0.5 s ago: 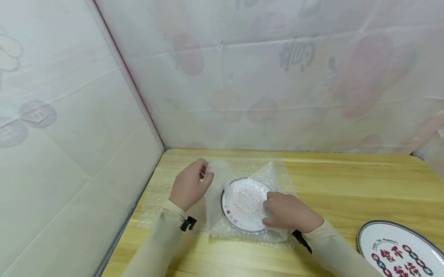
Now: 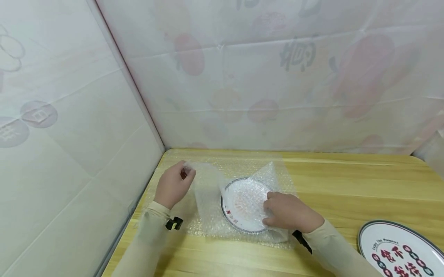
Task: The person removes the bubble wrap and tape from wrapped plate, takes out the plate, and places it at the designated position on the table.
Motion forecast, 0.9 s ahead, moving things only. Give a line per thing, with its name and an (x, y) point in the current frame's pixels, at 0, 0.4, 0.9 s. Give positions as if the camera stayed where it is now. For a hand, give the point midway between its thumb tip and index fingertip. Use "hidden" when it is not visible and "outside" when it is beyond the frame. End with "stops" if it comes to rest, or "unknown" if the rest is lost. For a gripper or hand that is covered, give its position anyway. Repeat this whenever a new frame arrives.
left hand: (198, 174) (188, 173) (184, 178)

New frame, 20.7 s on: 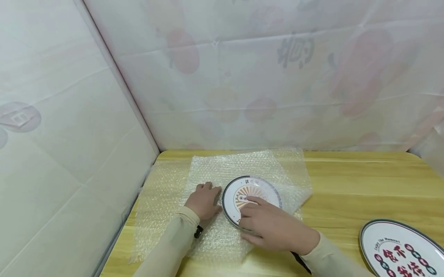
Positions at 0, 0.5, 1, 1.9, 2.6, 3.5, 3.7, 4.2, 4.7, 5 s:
right hand: (248, 235) (271, 211) (295, 225) (297, 217) (287, 205) (290, 207) (289, 207) (288, 203) stops

